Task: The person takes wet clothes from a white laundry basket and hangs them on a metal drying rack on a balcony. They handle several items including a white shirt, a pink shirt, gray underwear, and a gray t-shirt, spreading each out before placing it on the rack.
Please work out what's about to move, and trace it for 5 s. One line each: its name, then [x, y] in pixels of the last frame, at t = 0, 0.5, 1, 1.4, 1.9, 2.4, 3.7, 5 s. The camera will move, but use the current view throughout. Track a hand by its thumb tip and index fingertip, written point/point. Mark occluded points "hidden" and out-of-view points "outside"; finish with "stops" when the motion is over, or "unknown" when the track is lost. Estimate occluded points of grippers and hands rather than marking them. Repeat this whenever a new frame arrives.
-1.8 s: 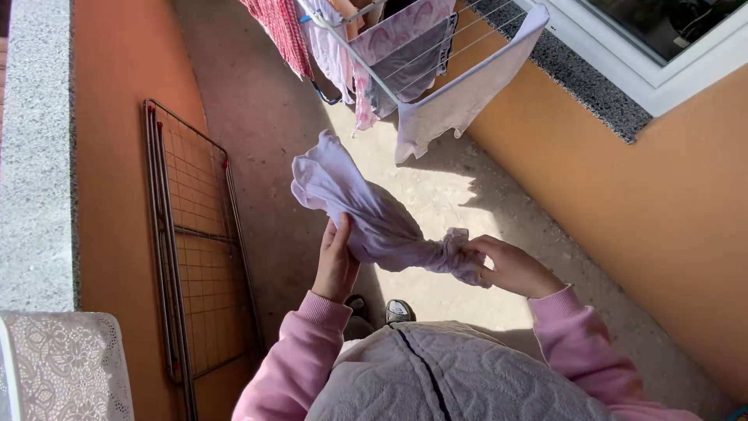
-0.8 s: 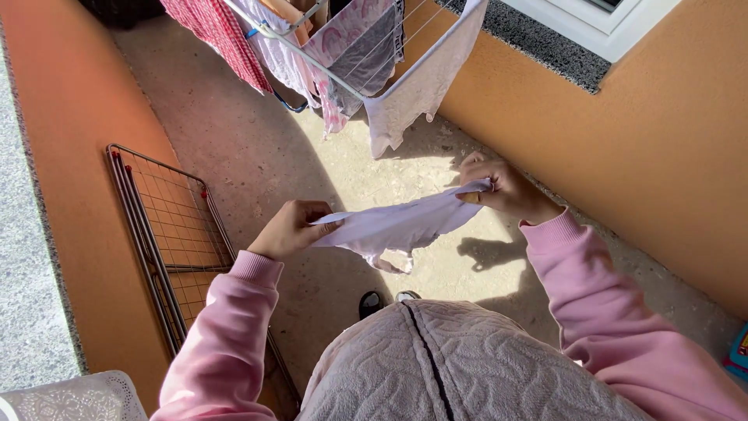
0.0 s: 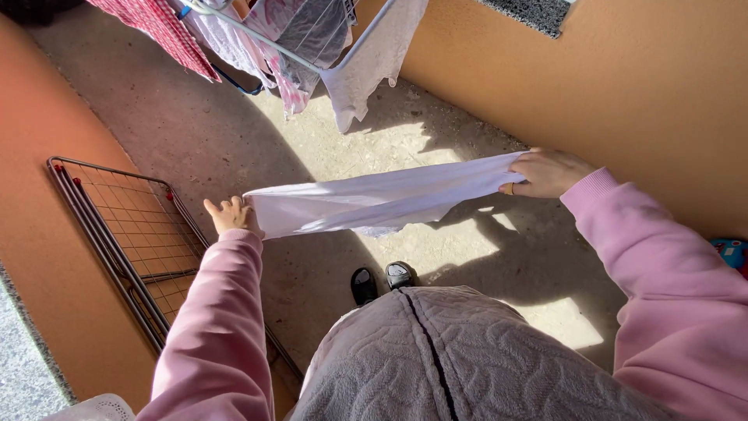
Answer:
white-lilac shirt: [386, 201] [384, 175] [348, 169] [343, 188] [395, 124] [457, 177] outside outside
left hand: [246, 214]/[251, 200] [200, 179]/[202, 166] [195, 172]/[177, 180] [140, 188]/[143, 193] [186, 176]/[187, 142] [306, 269]/[311, 251] outside outside
right hand: [505, 188]/[514, 178] [544, 135]/[542, 139] [545, 127]/[538, 134] [520, 156]/[513, 161] [596, 27]/[580, 27] [595, 80]/[582, 80] outside outside

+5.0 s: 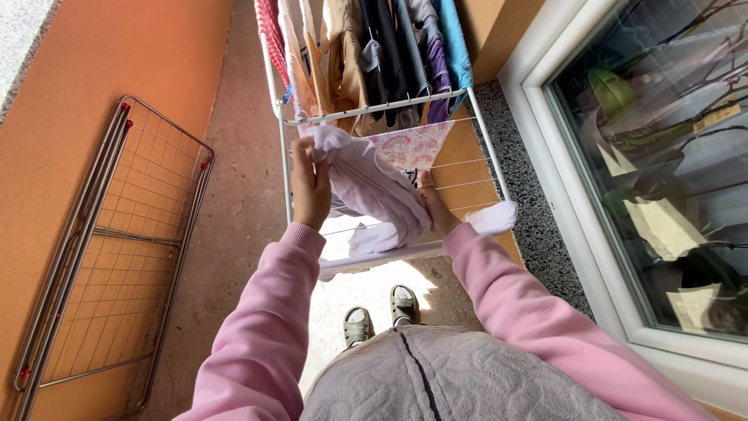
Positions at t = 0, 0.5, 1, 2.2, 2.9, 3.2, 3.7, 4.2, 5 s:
white-lilac shirt: [368, 187] [400, 211] [394, 192] [343, 222] [381, 225] [392, 217] [337, 231] [182, 340] [182, 340]
left hand: [320, 158]/[323, 146] [384, 221]/[374, 231] [380, 235]/[374, 234] [305, 229]/[301, 230] [291, 229]/[291, 217] [290, 240]/[291, 221] [297, 260]/[284, 240] [140, 385]/[126, 375] outside
right hand: [425, 175]/[398, 196] [403, 189]/[399, 206] [413, 183]/[399, 201] [411, 226]/[416, 226] [487, 212]/[493, 212] [485, 213]/[494, 205] [411, 230]/[402, 216] [117, 410]/[117, 410] outside

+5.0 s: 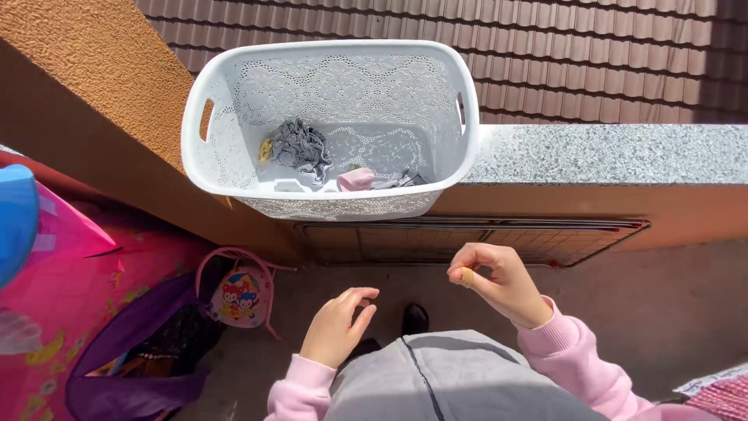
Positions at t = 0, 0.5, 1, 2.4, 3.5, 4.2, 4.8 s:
gray Calvin Klein underwear: [299, 147] [299, 147] [293, 137] outside outside outside outside
left hand: [372, 308]/[376, 298] [242, 185]/[249, 177] [260, 199]/[261, 178] outside outside outside outside
right hand: [451, 274]/[455, 283] [367, 149]/[369, 143] [315, 133]/[322, 140] outside outside outside outside

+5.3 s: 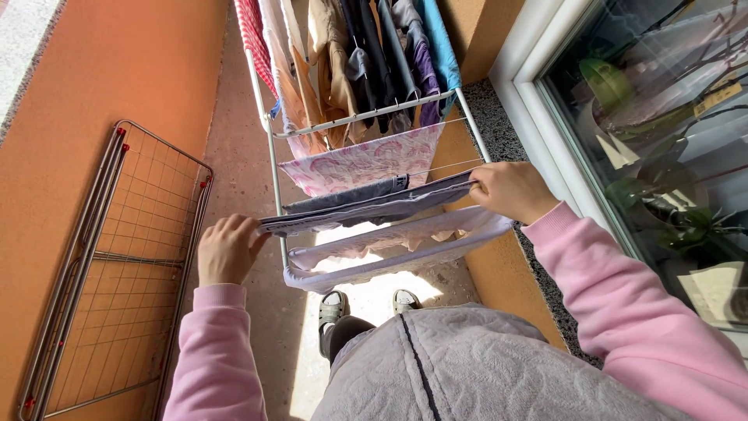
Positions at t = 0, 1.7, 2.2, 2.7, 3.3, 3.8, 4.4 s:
gray Calvin Klein underwear: [372, 207] [406, 212] stops
right hand: [478, 181]/[480, 185] [235, 245]/[230, 241] outside outside outside outside outside

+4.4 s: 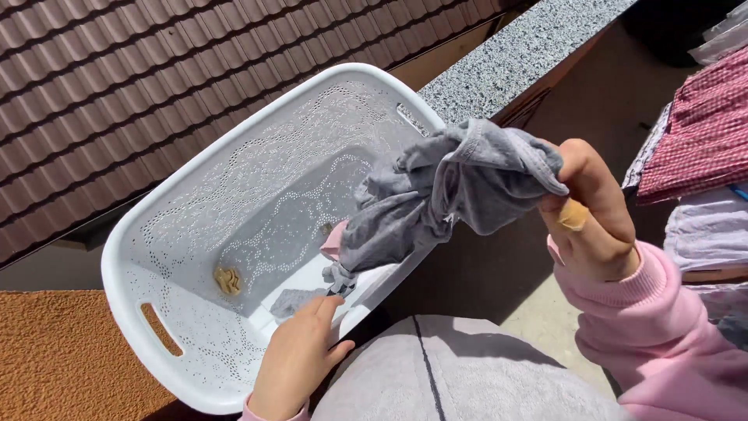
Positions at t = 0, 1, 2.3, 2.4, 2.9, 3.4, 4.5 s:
gray t-shirt: [444, 187] outside outside outside outside outside outside
left hand: [349, 346]/[339, 304] [609, 359]/[600, 324] outside outside [660, 291]/[653, 290] outside [682, 52]/[668, 44]
right hand: [553, 204]/[556, 188] outside outside outside outside outside outside

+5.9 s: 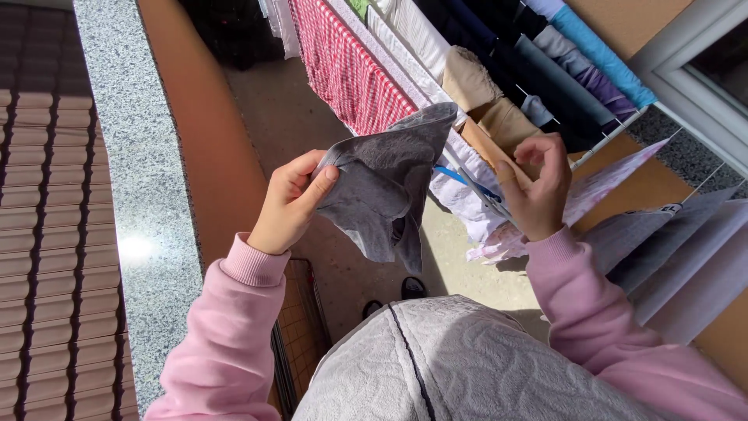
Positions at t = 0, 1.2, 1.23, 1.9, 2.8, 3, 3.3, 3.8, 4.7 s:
gray t-shirt: [383, 181] [373, 240] [363, 236] [326, 164] [352, 152] [364, 175] [343, 180] [402, 172] [501, 181]
left hand: [340, 170]/[350, 173] [344, 232]/[361, 201] [320, 227]/[335, 194] [248, 118]/[269, 105] [292, 47]/[304, 58] [366, 138]/[363, 146] [359, 155]/[364, 160] [325, 118]/[327, 110] [452, 144]/[464, 135]
right hand: [488, 164]/[504, 151] [408, 202]/[401, 205] [412, 204]/[406, 206] [423, 189]/[421, 171] [465, 227]/[455, 219] [427, 207]/[425, 202] [396, 194]/[392, 206] [477, 245]/[482, 250] [533, 234]/[548, 230]

